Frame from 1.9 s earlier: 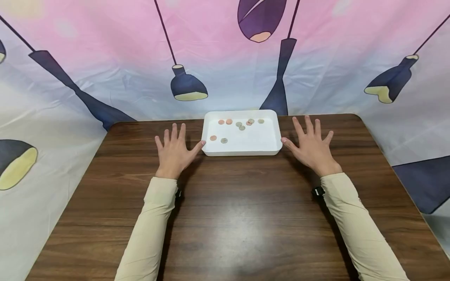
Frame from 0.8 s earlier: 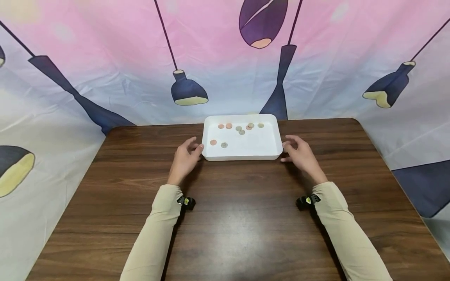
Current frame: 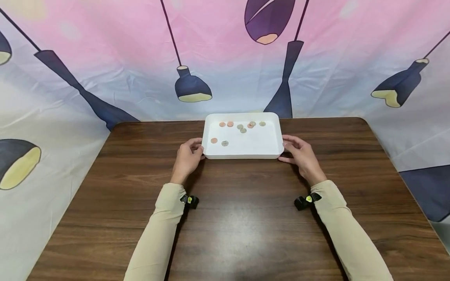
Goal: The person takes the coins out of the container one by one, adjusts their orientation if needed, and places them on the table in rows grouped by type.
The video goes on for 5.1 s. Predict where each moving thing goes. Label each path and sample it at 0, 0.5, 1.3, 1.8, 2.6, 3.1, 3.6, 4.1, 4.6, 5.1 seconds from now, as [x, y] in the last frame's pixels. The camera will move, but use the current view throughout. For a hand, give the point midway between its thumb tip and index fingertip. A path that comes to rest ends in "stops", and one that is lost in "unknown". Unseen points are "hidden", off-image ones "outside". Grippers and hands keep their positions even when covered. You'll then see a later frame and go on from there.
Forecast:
silver coin: [225, 143] [225, 143] [225, 143] [226, 144] [237, 140] [239, 140] [237, 139] [237, 139] [235, 139] [225, 136]
left hand: [197, 143] [195, 144] [212, 141] [218, 144] [229, 139] [232, 139] [231, 138] [232, 138] [230, 136] [220, 135]

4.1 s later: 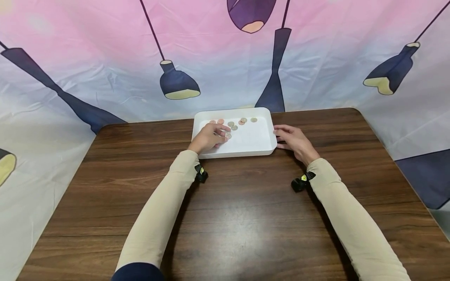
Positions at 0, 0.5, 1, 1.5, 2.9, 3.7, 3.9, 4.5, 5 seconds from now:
silver coin: [228, 136] [226, 136] [215, 133] [195, 140] [174, 171] [174, 171] [174, 171] [174, 171] hidden
copper coin: [204, 139] [204, 139] [204, 139] [204, 139] [204, 139] [204, 139] [204, 139] [204, 139] [213, 138]
left hand: [223, 135] [221, 133] [211, 133] [189, 141] [166, 171] [167, 169] [170, 161] [196, 134] [198, 142]

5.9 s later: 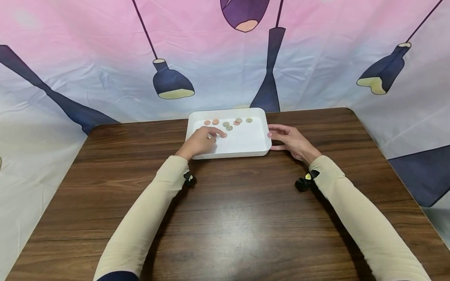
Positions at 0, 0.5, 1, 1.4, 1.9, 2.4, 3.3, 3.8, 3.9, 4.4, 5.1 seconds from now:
copper coin: [224, 135] [224, 136] [224, 136] [222, 135] [222, 135] [222, 134] [210, 137] [199, 147] [197, 150] [185, 160] [187, 168]
left hand: [212, 136] [218, 134] [219, 135] [219, 135] [217, 135] [217, 134] [205, 136] [193, 146] [191, 149] [180, 161] [180, 169]

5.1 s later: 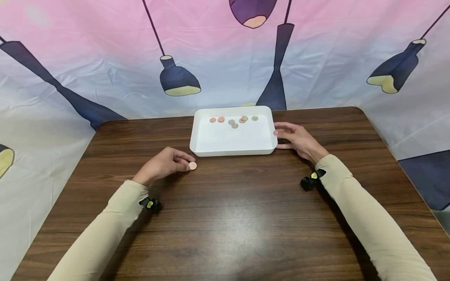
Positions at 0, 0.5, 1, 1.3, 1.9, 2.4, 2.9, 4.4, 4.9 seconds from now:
silver coin: [235, 126] [235, 126] [235, 126] [235, 126] [235, 126] [235, 126] [235, 126] [228, 134] [228, 134]
left hand: [185, 166] [186, 166] [187, 166] [190, 165] [200, 136] [216, 125] [223, 125] [217, 134] [222, 134]

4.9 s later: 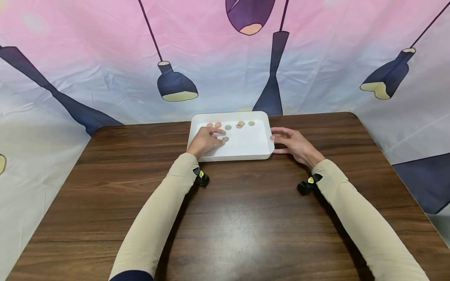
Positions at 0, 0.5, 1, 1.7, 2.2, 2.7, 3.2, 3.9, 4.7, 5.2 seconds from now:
silver coin: [225, 139] [226, 138] [226, 138] [224, 138] [223, 137] [209, 141] [193, 156] [191, 167] [211, 170] [210, 171]
left hand: [219, 139] [221, 137] [220, 138] [218, 138] [217, 134] [203, 141] [187, 155] [185, 165] [202, 169] [187, 174]

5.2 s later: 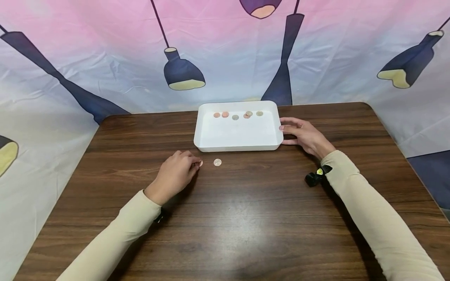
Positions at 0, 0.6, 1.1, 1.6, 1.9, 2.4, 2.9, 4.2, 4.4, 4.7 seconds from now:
copper coin: [200, 163] [177, 179] [173, 181] [173, 182] hidden hidden hidden hidden hidden hidden
silver coin: [217, 162] [217, 162] [217, 162] [217, 162] [217, 162] [215, 163] [202, 164] hidden hidden hidden
left hand: [194, 165] [169, 179] [168, 181] [175, 171] [204, 163] [207, 164] [195, 165] [230, 115] stops

